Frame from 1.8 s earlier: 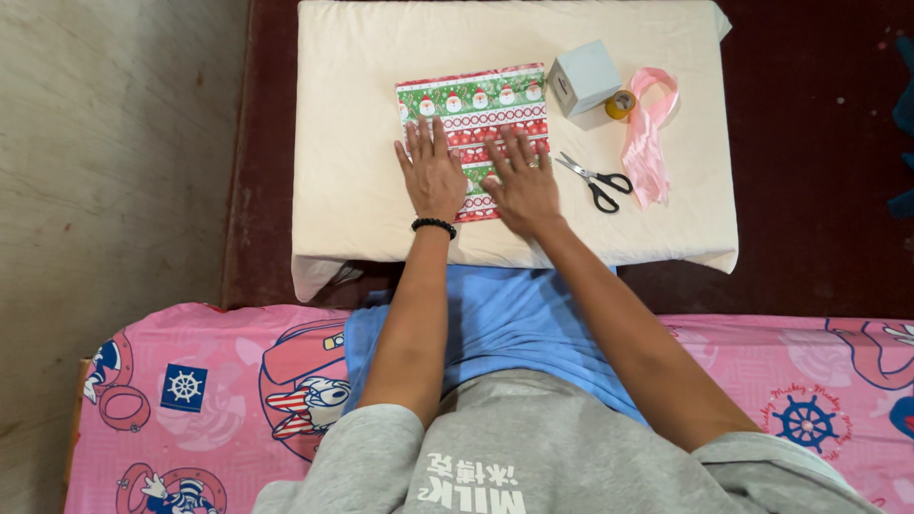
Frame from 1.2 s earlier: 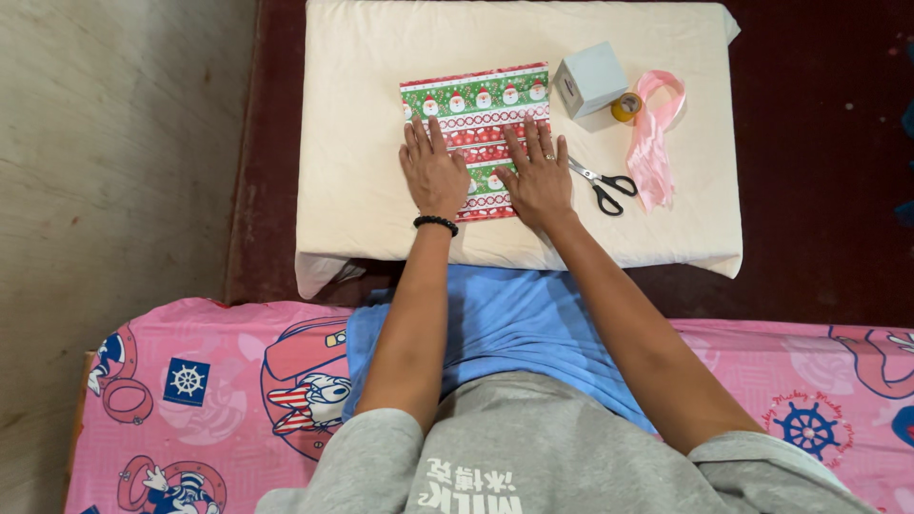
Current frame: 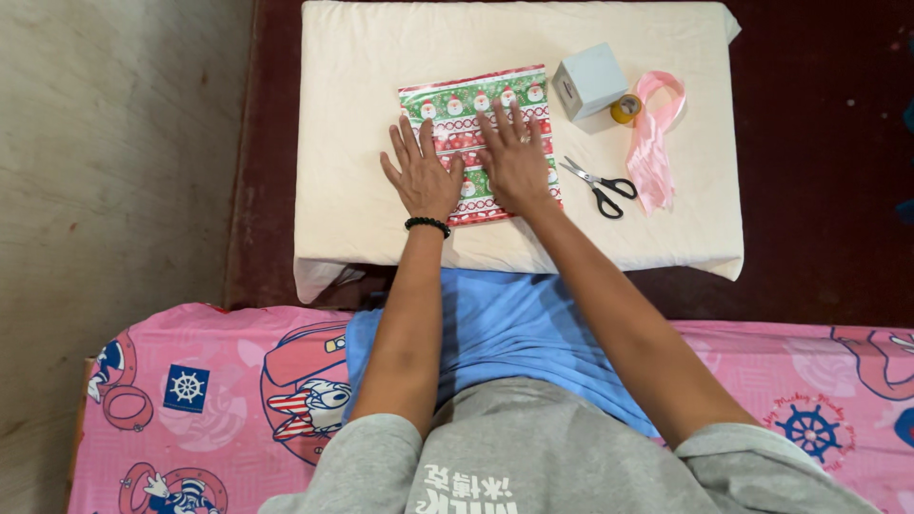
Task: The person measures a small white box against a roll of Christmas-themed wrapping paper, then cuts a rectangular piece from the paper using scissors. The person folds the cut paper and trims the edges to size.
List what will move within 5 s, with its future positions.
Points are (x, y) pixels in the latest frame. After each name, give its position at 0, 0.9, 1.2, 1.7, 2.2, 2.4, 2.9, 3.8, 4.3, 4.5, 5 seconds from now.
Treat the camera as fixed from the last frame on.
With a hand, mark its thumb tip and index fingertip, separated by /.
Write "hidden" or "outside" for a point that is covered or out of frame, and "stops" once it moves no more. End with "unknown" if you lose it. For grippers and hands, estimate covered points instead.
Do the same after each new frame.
Christmas-patterned wrapping paper: (480, 147) (477, 148) (478, 150) (481, 149) (480, 148) (481, 150) (479, 124) stops
left hand: (459, 158)/(425, 118) (457, 127)/(467, 87) (459, 128)/(470, 89) (462, 130)/(471, 90) (449, 98)/(450, 75) (442, 84)/(451, 74) (444, 64)/(448, 70) (495, 204)/(475, 168) (486, 203)/(464, 164) (482, 202)/(463, 164) (430, 196)/(400, 163)
right hand: (481, 151)/(484, 112) (477, 164)/(481, 126) (501, 184)/(519, 142) (492, 212)/(491, 183) (493, 221)/(487, 193) (494, 223)/(488, 195) (487, 197)/(483, 168) (492, 206)/(487, 169) (526, 204)/(537, 164) (488, 214)/(486, 174) (523, 203)/(527, 167)

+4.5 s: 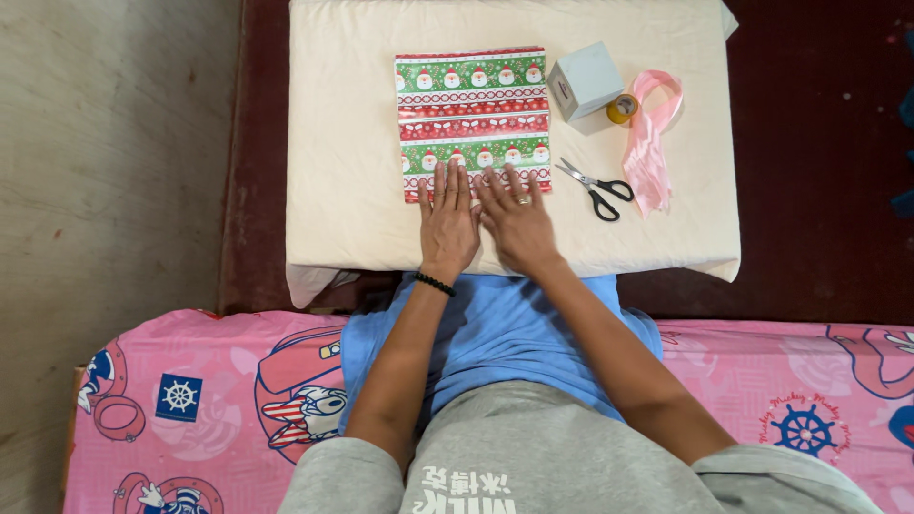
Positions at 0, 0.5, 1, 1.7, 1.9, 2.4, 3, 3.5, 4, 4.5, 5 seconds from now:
Christmas-patterned wrapping paper: (473, 124) (473, 124) (474, 120) (471, 121) (471, 123) (485, 133) (480, 134) (507, 142) (490, 121) (488, 141) (482, 131)
left hand: (478, 205)/(459, 167) (426, 200)/(395, 167) (474, 162)/(462, 121) (407, 135)/(382, 101) (402, 132)/(375, 107) (421, 153)/(392, 129) (401, 128)/(389, 93) (450, 215)/(438, 150) (406, 138)/(412, 129) (421, 178)/(431, 173) (424, 169)/(415, 162)
right hand: (485, 217)/(482, 176) (520, 205)/(524, 169) (519, 205)/(523, 169) (477, 205)/(473, 171) (474, 205)/(468, 175) (467, 209)/(456, 174) (555, 135)/(541, 137) (578, 131)/(566, 123) (552, 153)/(548, 142) (549, 168)/(537, 161) (549, 164)/(549, 155)

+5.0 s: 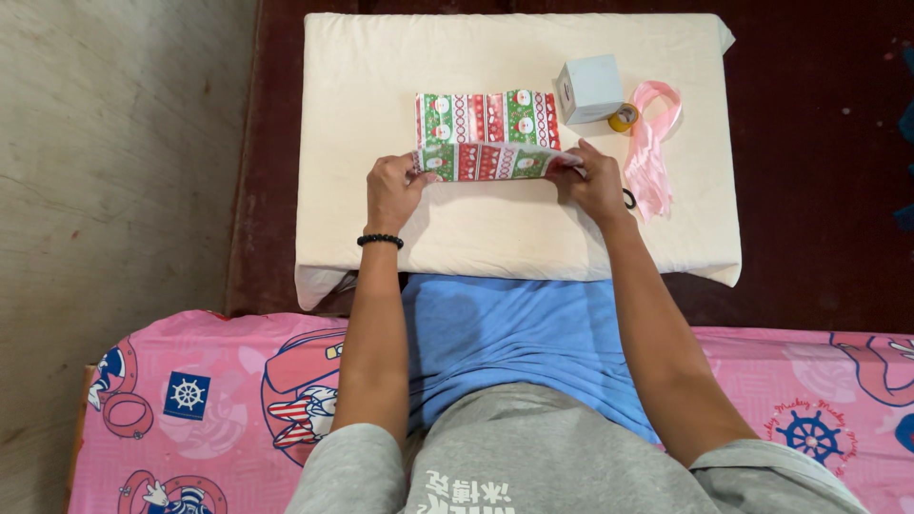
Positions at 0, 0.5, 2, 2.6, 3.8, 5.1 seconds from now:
left hand: (431, 176)/(422, 169) (440, 178)/(437, 167) (442, 153)/(415, 135) (440, 159)/(430, 147) (435, 161)/(429, 146) (430, 162)/(429, 145)
right hand: (553, 173)/(554, 164) (554, 182)/(551, 161) (554, 139)/(571, 130) (553, 145)/(556, 134) stops

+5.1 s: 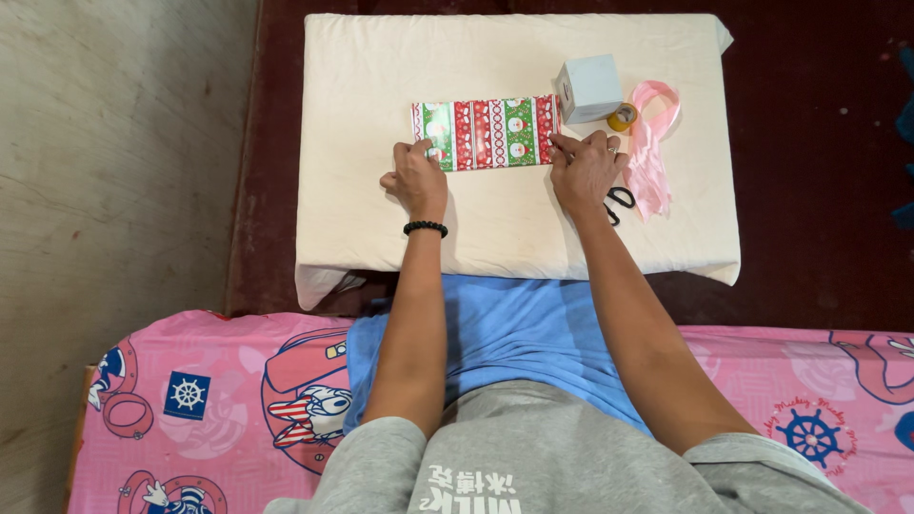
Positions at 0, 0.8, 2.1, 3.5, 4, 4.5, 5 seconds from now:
Christmas-patterned wrapping paper: (486, 134) (486, 136) (501, 133) (482, 104) (487, 117) (489, 134) (486, 165)
left hand: (431, 163)/(430, 145) (433, 163)/(416, 138) (435, 137)/(428, 136) (491, 148)/(488, 150) (432, 117)/(433, 117) (473, 170)/(462, 145) (446, 151)/(457, 138)
right hand: (553, 152)/(555, 139) (552, 153)/(556, 140) (555, 143)/(557, 136) (547, 139)/(547, 133) (538, 165)/(541, 157) (536, 160)/(545, 148) (478, 167)/(474, 134)

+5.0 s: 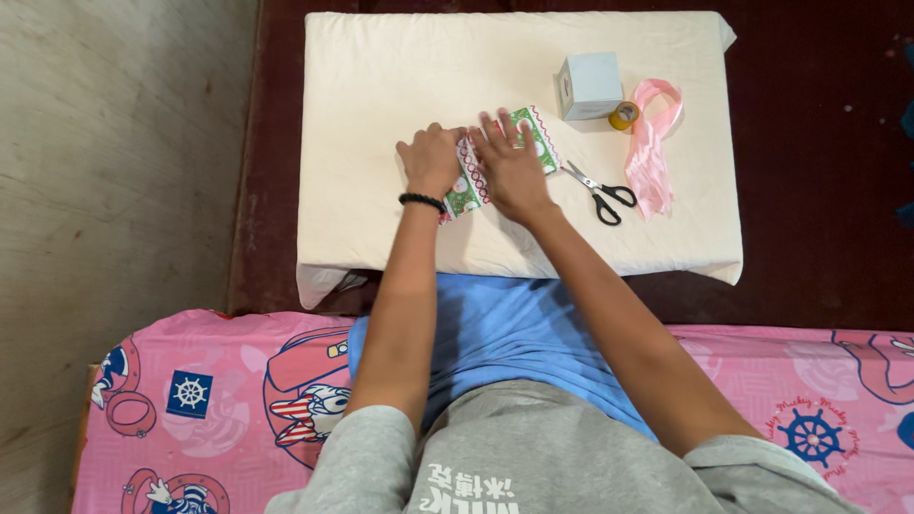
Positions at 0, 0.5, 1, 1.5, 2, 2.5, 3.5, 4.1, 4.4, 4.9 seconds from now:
Christmas-patterned wrapping paper: (488, 163) (492, 167) (488, 167) (486, 170) (485, 169) (489, 170) (463, 127) (452, 111) stops
black-handled scissors: (597, 188) (597, 188) (597, 188) (597, 188) (597, 188) (597, 188) (597, 188) (591, 189) (589, 187) (574, 179)
left hand: (449, 148)/(460, 136) (448, 170)/(447, 136) (504, 150)/(497, 119) (449, 176)/(432, 144) (452, 158)/(452, 145) (449, 171)/(461, 163) (455, 172)/(462, 142) (454, 163)/(454, 138) (456, 169)/(452, 136) (473, 166)/(457, 130)
right hand: (480, 165)/(477, 131) (488, 164)/(489, 125) (507, 153)/(515, 113) (504, 151)/(512, 114) (503, 150)/(507, 113) (502, 146)/(501, 113) (482, 204)/(485, 166) (609, 201)/(605, 193) (606, 206)/(607, 188) (597, 198)/(590, 172)

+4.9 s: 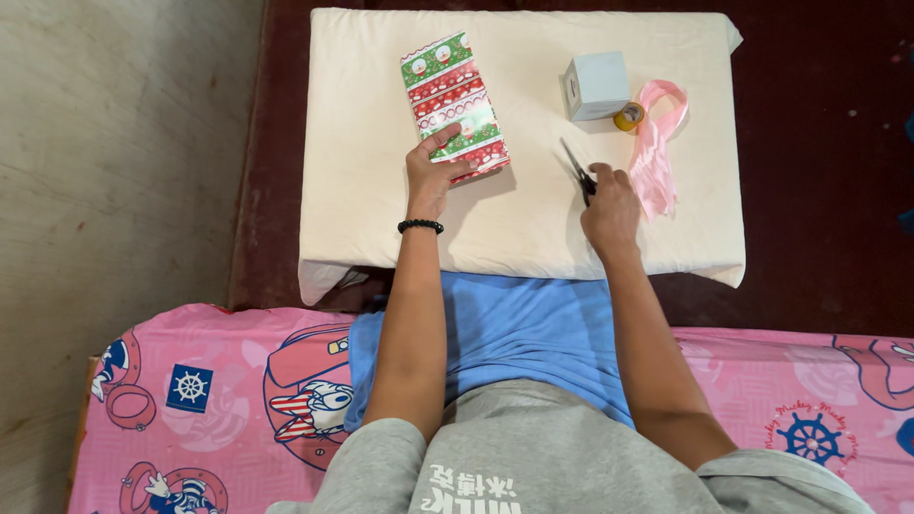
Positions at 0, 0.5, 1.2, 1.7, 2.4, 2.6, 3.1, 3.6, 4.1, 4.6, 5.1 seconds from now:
Christmas-patterned wrapping paper: (456, 110) (465, 93) (475, 89) (476, 87) (493, 97) (489, 99) (496, 111) (494, 101) (500, 98) (505, 101) (486, 95)
black-handled scissors: (584, 178) (548, 182) (535, 182) (535, 182) (542, 181) (540, 180) (542, 179) (543, 180) (546, 182) (552, 174) (560, 173)
left hand: (477, 166)/(460, 129) (484, 156)/(467, 114) (493, 156)/(477, 110) (494, 155)/(480, 108) (503, 166)/(490, 109) (503, 170)/(490, 113) (503, 168)/(491, 116) (508, 168)/(493, 112) (510, 170)/(496, 111) (513, 175)/(501, 115) (506, 167)/(488, 113)
right hand: (599, 199)/(593, 172) (547, 201)/(541, 182) (533, 201)/(528, 183) (531, 204)/(529, 186) (536, 196)/(534, 181) (536, 195)/(534, 179) (537, 196)/(535, 177) (536, 196)/(537, 177) (536, 194)/(538, 178) (545, 184)/(540, 175) (557, 186)/(553, 172)

